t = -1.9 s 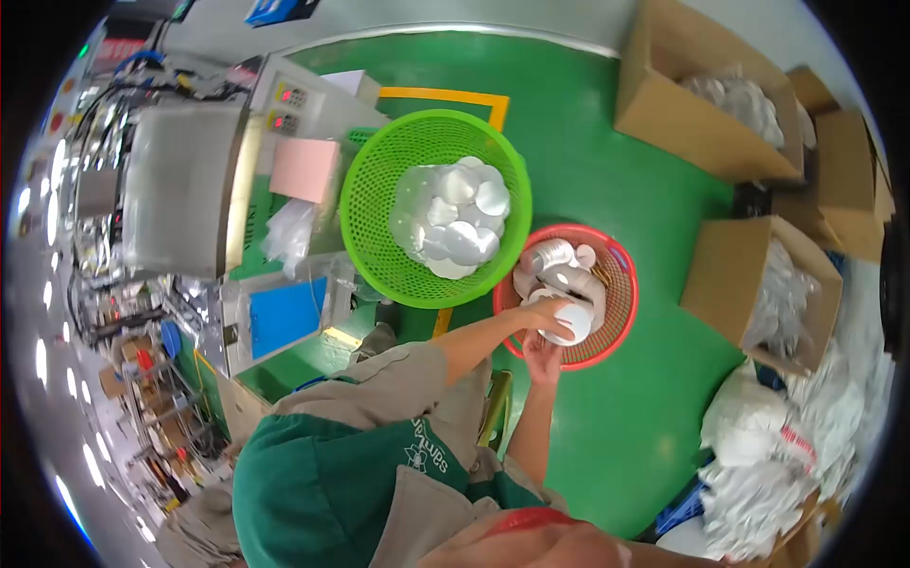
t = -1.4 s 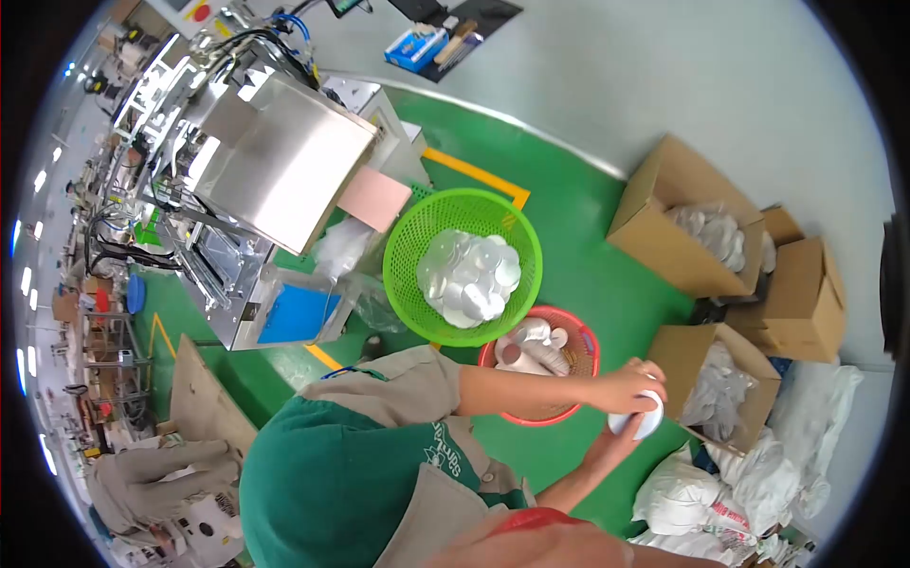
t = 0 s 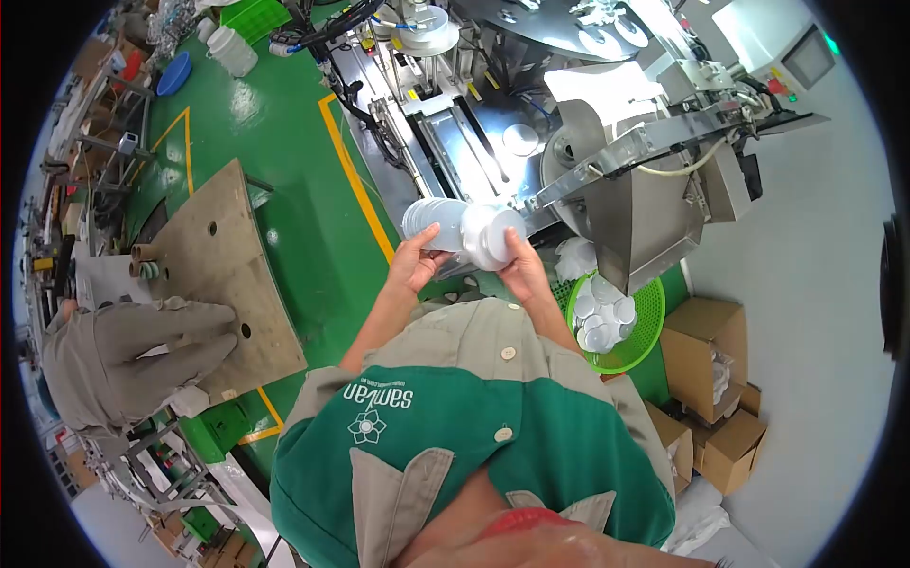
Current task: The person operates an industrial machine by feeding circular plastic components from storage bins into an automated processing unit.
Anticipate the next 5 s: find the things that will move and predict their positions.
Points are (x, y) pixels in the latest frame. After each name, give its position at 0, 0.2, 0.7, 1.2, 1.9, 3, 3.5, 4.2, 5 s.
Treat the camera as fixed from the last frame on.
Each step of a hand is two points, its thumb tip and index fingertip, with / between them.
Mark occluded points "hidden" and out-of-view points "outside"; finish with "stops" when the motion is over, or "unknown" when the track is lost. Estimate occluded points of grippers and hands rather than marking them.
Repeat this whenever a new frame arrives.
stack of white plastic discs: (435, 223) (441, 209) (407, 189) (383, 189) (393, 224) (337, 267) (322, 276) (354, 181) (381, 167)
stack of white plastic discs: (492, 237) (516, 225) (488, 263) (442, 245) hidden (439, 243) stops
left hand: (434, 229)/(437, 223) (436, 213)/(435, 206) (400, 189)/(398, 186) (375, 190)/(382, 183) (370, 207)/(387, 214) (303, 246)/(339, 252) (316, 246)/(341, 245) (341, 155)/(359, 154) (364, 147)/(381, 144)
right hand: (512, 230)/(500, 221) (535, 217)/(521, 210) (495, 258)/(496, 253) (444, 239)/(472, 251) (407, 236)/(423, 224) (333, 283)/(350, 263) (311, 292)/(314, 269) (794, 114)/(796, 112) outside

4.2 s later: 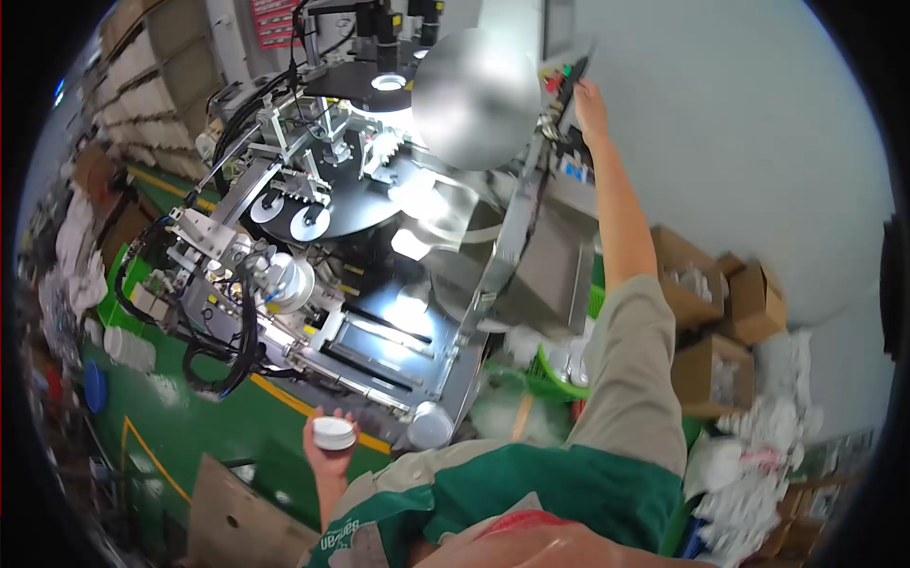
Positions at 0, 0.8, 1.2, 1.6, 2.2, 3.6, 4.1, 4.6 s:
stack of white plastic discs: (333, 433) (345, 411) (331, 433) (333, 382) (381, 378) (366, 369) (363, 364) (363, 362)
left hand: (308, 422)/(318, 410) (321, 406)/(328, 393) (306, 427)/(313, 414) (304, 376)/(320, 355) (343, 372)/(365, 343) (339, 370)/(349, 348) (335, 362)/(346, 343) (330, 365)/(344, 346)
right hand: (580, 87)/(579, 82) (305, 214)/(303, 209) (270, 234)/(276, 215) (338, 281)/(330, 273) (587, 77)/(587, 73) (584, 86)/(567, 77) stops

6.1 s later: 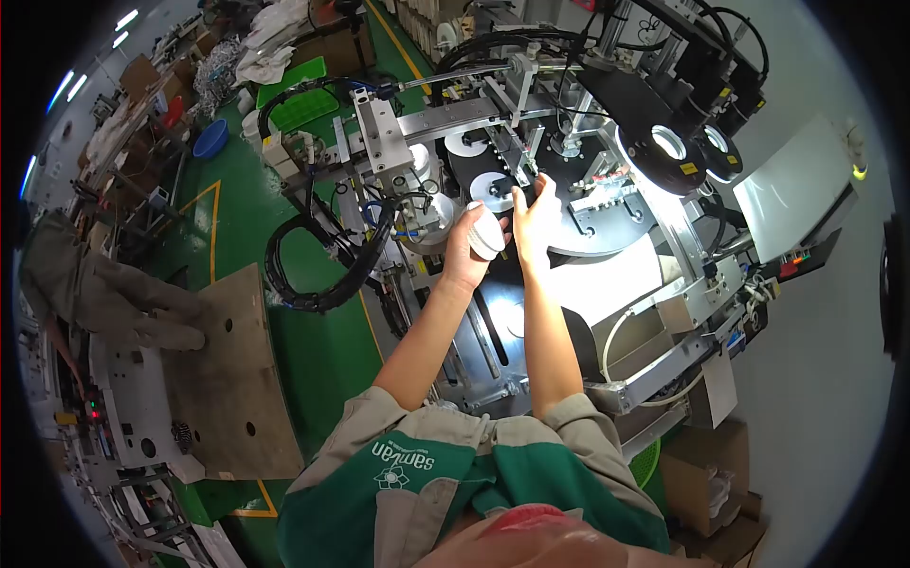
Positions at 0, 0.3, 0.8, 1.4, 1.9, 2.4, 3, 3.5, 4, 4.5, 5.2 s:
stack of white plastic discs: (485, 233) (473, 253) (412, 337) (401, 372) (433, 288) (470, 240) (475, 238) (496, 248) (497, 245) (496, 247) (437, 344)
single translucent plastic disc: (492, 190) (494, 208) (458, 289) (452, 341) (474, 236) (492, 194) (493, 192) (493, 193) (494, 191) (494, 192) (501, 196)
left hand: (474, 208)/(483, 203) (454, 233)/(479, 224) (388, 320)/(430, 304) (380, 352)/(421, 345) (406, 267)/(450, 255) (445, 219)/(477, 211) (456, 215)/(480, 208) (507, 261)/(500, 213) (508, 259)/(499, 214) (507, 260)/(499, 214) (421, 310)/(452, 318)
right hand: (521, 189)/(541, 176) (521, 185)/(538, 184) (496, 266)/(495, 265) (471, 348)/(467, 347) (510, 187)/(533, 172) (521, 174)/(542, 174) (520, 175)/(542, 175) (521, 173)/(542, 174) (521, 174)/(543, 174) (520, 178)/(542, 176) (816, 311)/(819, 306)

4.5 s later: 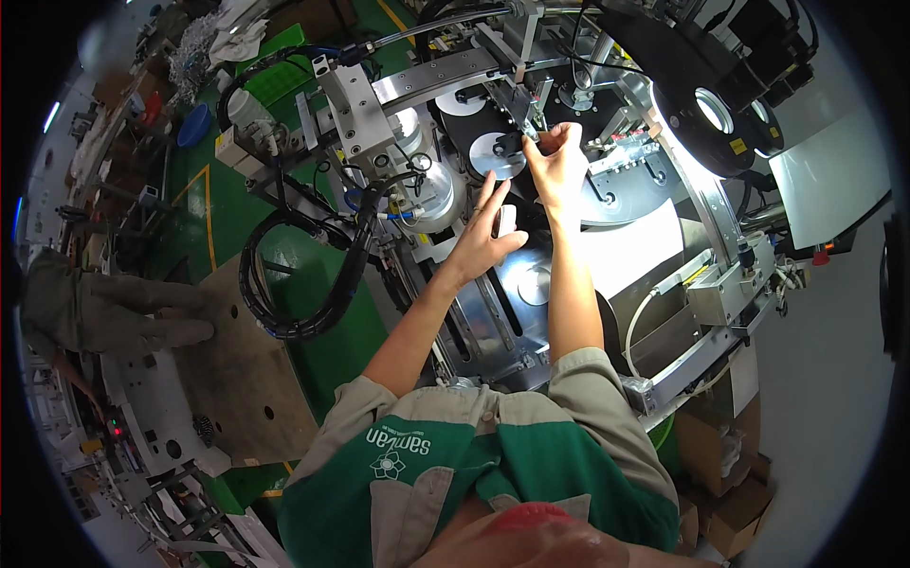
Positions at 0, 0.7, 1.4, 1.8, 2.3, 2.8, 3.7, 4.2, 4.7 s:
stack of white plastic discs: (505, 222) (445, 332) (401, 391) (453, 406) (381, 398) (261, 371) (231, 200) (286, 122) (301, 118)
left hand: (519, 237)/(505, 183) (424, 297)/(460, 302) (372, 375)/(402, 362) (437, 375)/(456, 378) (368, 400)/(378, 388) (251, 372)/(261, 359) (219, 197)/(249, 183) (279, 116)/(311, 120) (301, 112)/(316, 106)
right hand: (529, 139)/(554, 136) (844, 310)/(846, 301) (834, 436)/(850, 413) (454, 427)/(455, 405) (400, 402)/(399, 385) (265, 378)/(270, 368) (225, 211)/(231, 188) (270, 136)/(293, 134) (290, 133)/(301, 135)

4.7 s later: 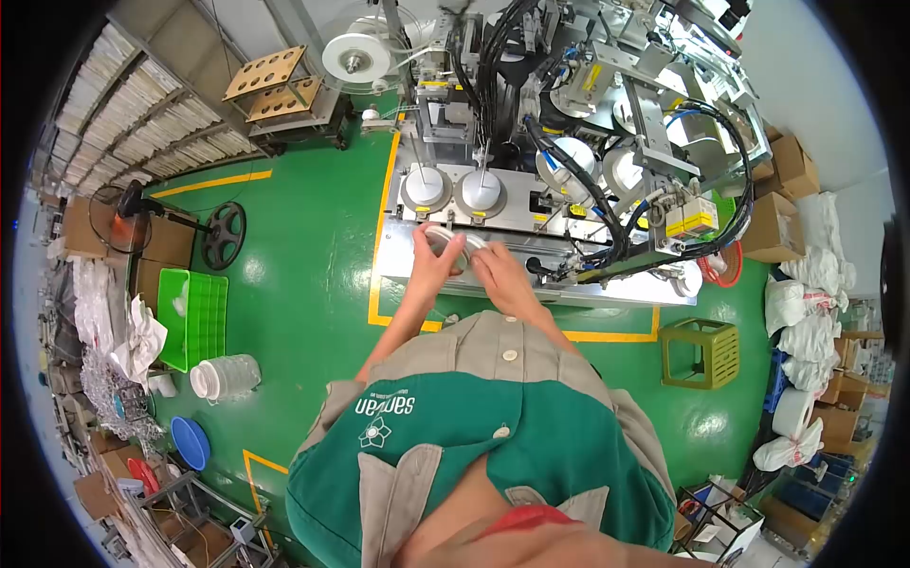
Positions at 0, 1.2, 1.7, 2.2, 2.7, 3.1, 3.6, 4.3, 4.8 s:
stack of white plastic discs: (452, 248) (478, 269) (494, 272) (496, 276) (496, 275) (498, 274) (500, 276) (500, 269) (489, 266)
thin stack of white plastic discs: hidden hidden (400, 154) (408, 133) (403, 127) (401, 134) (404, 134) (412, 149) (423, 187)
left hand: (461, 238)/(439, 229) (470, 266)/(472, 253) (395, 159)/(394, 151) (400, 133)/(401, 127) (390, 128)/(402, 125) (393, 138)/(413, 139) (397, 131)/(408, 132) (388, 126)/(385, 120) (264, 154)/(296, 107)
right hand: (472, 268)/(476, 260) (493, 268)/(485, 262) (505, 265)/(501, 269) (508, 268)/(503, 273) (508, 268)/(504, 275) (510, 268)/(504, 273) (513, 269)/(506, 275) (514, 266)/(511, 267) (501, 263)/(500, 267)

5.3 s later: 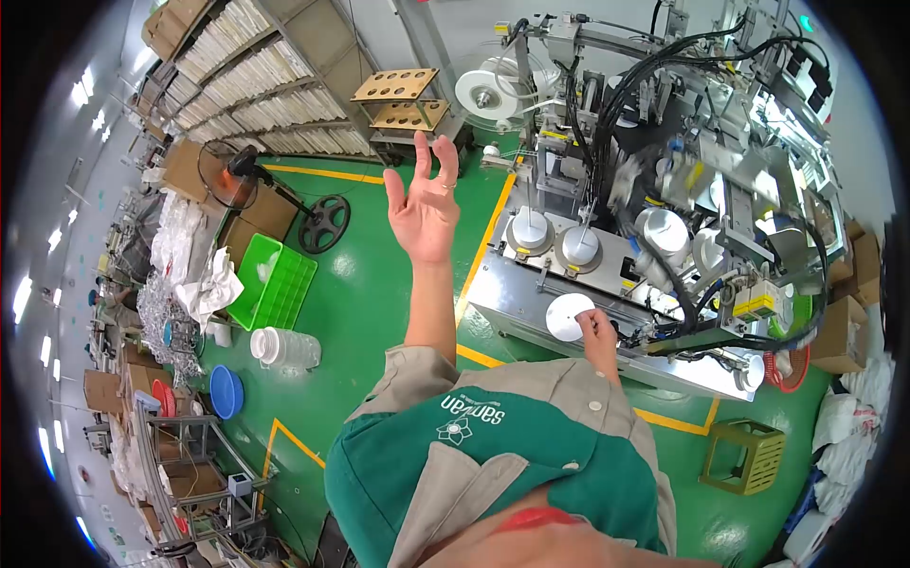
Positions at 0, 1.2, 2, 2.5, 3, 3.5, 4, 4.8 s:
stack of white plastic discs: (570, 317) (569, 306) (513, 174) (544, 221) (558, 267) (535, 284) (517, 169) (523, 178)
left hand: (387, 173)/(418, 135) (565, 292)/(571, 295) (503, 175)/(506, 172) (533, 214)/(539, 208) (551, 263)/(553, 257) (526, 277)/(526, 271) (504, 167)/(520, 173) (511, 170)/(516, 170)
right hand: (581, 317)/(580, 320) (577, 312)/(582, 310) (569, 310)/(564, 305) (574, 268)/(572, 258) (561, 273)/(567, 268) (539, 287)/(549, 279) (545, 281)/(545, 274) (553, 286)/(552, 280)

